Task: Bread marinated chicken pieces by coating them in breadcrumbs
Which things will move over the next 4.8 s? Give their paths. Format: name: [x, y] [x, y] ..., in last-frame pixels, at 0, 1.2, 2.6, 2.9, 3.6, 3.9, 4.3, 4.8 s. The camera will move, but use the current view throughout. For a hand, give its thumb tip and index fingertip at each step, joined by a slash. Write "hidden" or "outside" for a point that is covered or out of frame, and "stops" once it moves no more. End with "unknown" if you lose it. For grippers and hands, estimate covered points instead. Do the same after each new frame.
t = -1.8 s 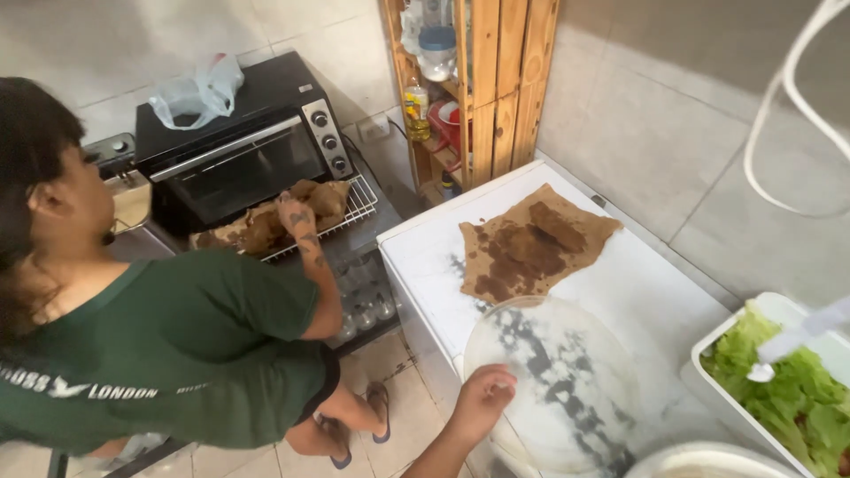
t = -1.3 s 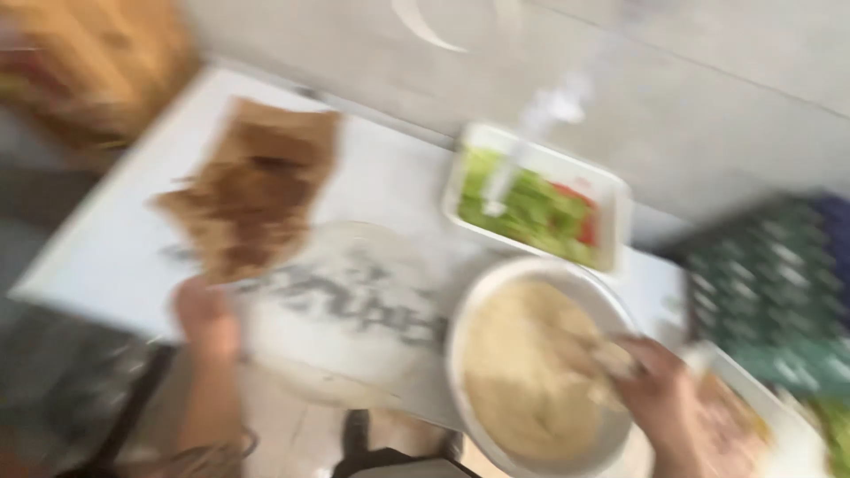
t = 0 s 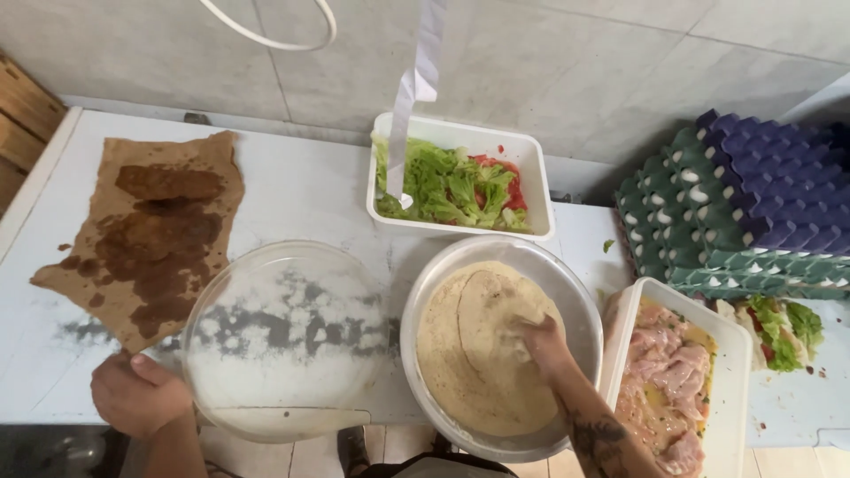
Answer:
long breaded chicken cutlet: [489, 319] [488, 335] hidden hidden [482, 329] [486, 318] [516, 320] [558, 290]
right hand: [508, 327]/[522, 315] [507, 332]/[515, 334] [459, 330]/[478, 290] [440, 344]/[462, 298] [486, 320]/[491, 298] [492, 318]/[511, 317] [526, 302]/[526, 290] [585, 262]/[595, 259]

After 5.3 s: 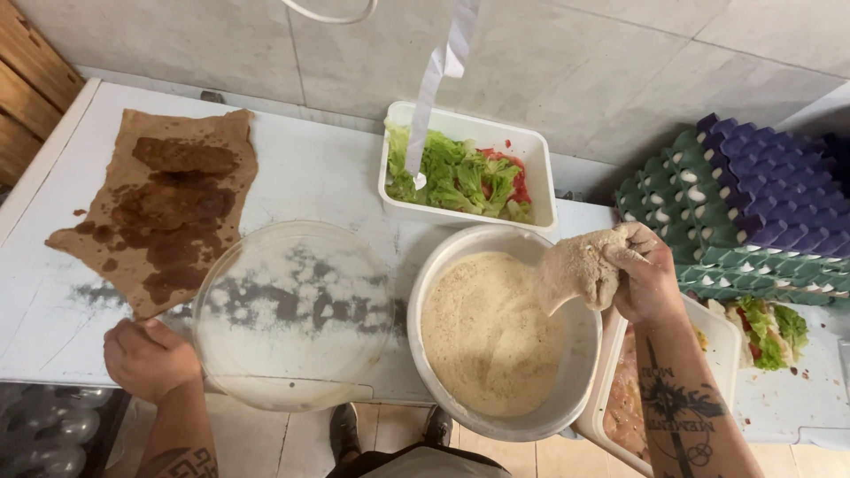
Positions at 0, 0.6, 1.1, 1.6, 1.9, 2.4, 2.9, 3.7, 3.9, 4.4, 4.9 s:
long breaded chicken cutlet: [579, 270] [530, 271] [282, 324] [248, 299] [263, 287] stops
left hand: [142, 321]/[136, 323] [169, 320]/[135, 315] outside/[221, 460] outside outside [287, 471]/[296, 463] [449, 377]/[444, 364] [475, 379]/[463, 364] stops
right hand: [609, 248]/[614, 246] [540, 254]/[554, 262] [290, 302]/[292, 289] [252, 258]/[260, 252] [292, 248]/[282, 230] [448, 294]/[444, 281] [707, 398]/[712, 384] [606, 436]/[614, 382] [636, 421]/[609, 394] [675, 377]/[680, 332] [707, 372]/[688, 364]

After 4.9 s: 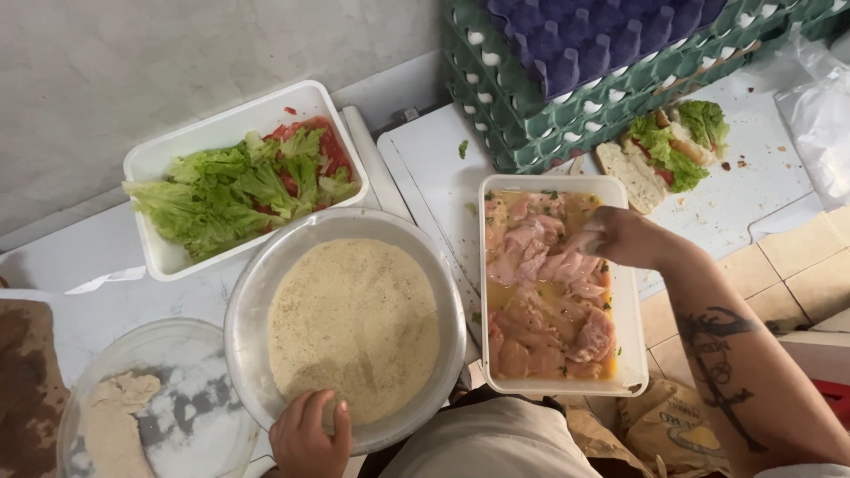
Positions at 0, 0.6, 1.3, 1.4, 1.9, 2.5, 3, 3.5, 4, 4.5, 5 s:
right hand: [589, 251]/[569, 252] [583, 213]/[578, 203] [571, 238]/[556, 232] [576, 227]/[569, 245] [566, 287]/[531, 269] [523, 273]/[515, 245] [564, 283]/[574, 284] [531, 309]/[508, 278] [535, 298]/[527, 275] [578, 271]/[574, 259] [545, 281]/[538, 274]

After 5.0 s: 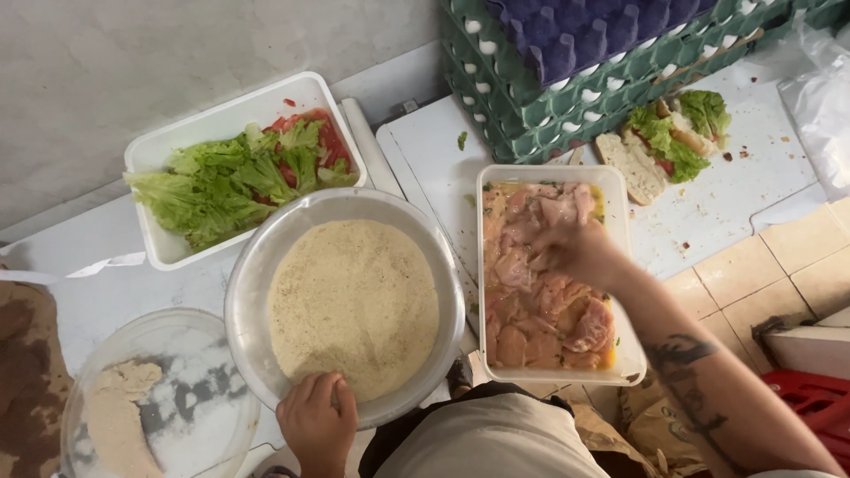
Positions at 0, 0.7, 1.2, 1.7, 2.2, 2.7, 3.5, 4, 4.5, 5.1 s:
marinated chicken fillet: [538, 239] [534, 240] [579, 210] [571, 221] [610, 190] [604, 193] [351, 335] [340, 316] [340, 316] [317, 308]
left hand: [335, 382]/[342, 382] [339, 385]/[346, 382] [337, 384]/[342, 383] [337, 386]/[342, 384] [337, 385]/[343, 383] [336, 386]/[342, 382] [320, 409]/[309, 390] [335, 411]/[313, 389] [322, 434]/[314, 416] [346, 412]/[314, 404]
right hand: [541, 271]/[533, 264] [544, 253]/[534, 224] [615, 181]/[571, 184] [577, 222]/[573, 217] [627, 190]/[634, 191] [638, 160]/[612, 174] [344, 310]/[346, 315] [369, 306]/[345, 257] [367, 295]/[383, 273] [301, 365]/[277, 333]

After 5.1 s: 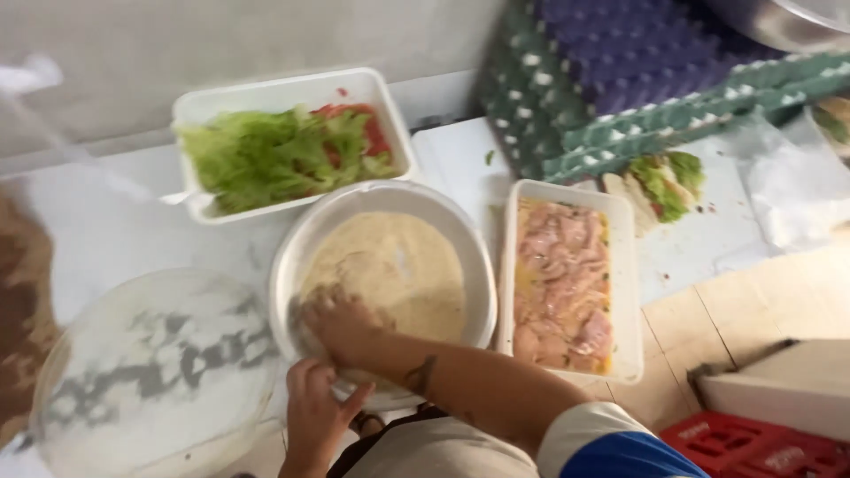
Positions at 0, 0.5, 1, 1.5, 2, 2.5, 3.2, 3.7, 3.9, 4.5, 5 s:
marinated chicken fillet: [348, 285] [387, 297] [402, 289] [400, 264] [374, 262] hidden hidden [372, 268] [371, 280] stops
left hand: [369, 388]/[333, 380] [337, 380]/[333, 386] [339, 367]/[332, 381] [342, 362]/[344, 353] [331, 378]/[343, 355] stops
right hand: [327, 339]/[304, 304] [371, 318]/[371, 312] [414, 337]/[399, 275] [392, 291]/[416, 273] [348, 294]/[364, 245] [357, 329]/[351, 269] [348, 306]/[348, 260] [342, 300]/[352, 250] [344, 327]/[350, 268] [348, 311]/[346, 256] [348, 312]/[349, 256]

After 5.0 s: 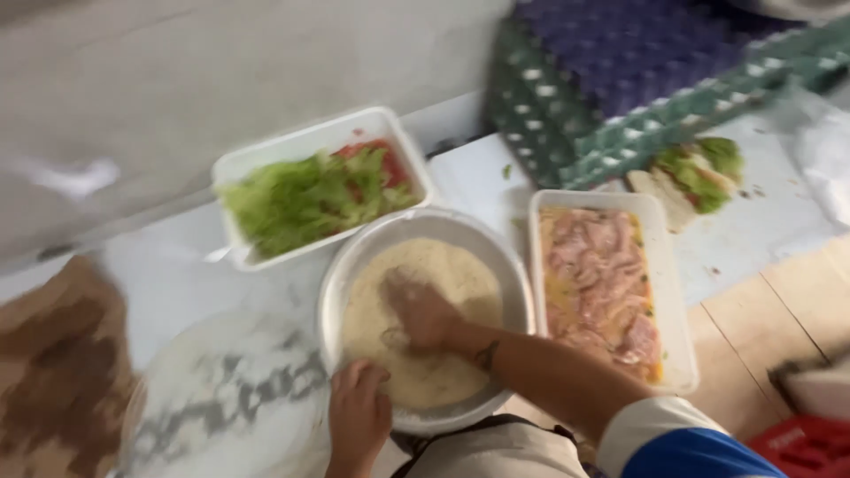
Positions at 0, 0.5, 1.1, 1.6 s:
marinated chicken fillet: [405, 299] [408, 281] [410, 265] [416, 305]
right hand: [386, 336]/[383, 282] [405, 296]/[397, 284] [416, 274]/[401, 266] [473, 343]/[449, 303]

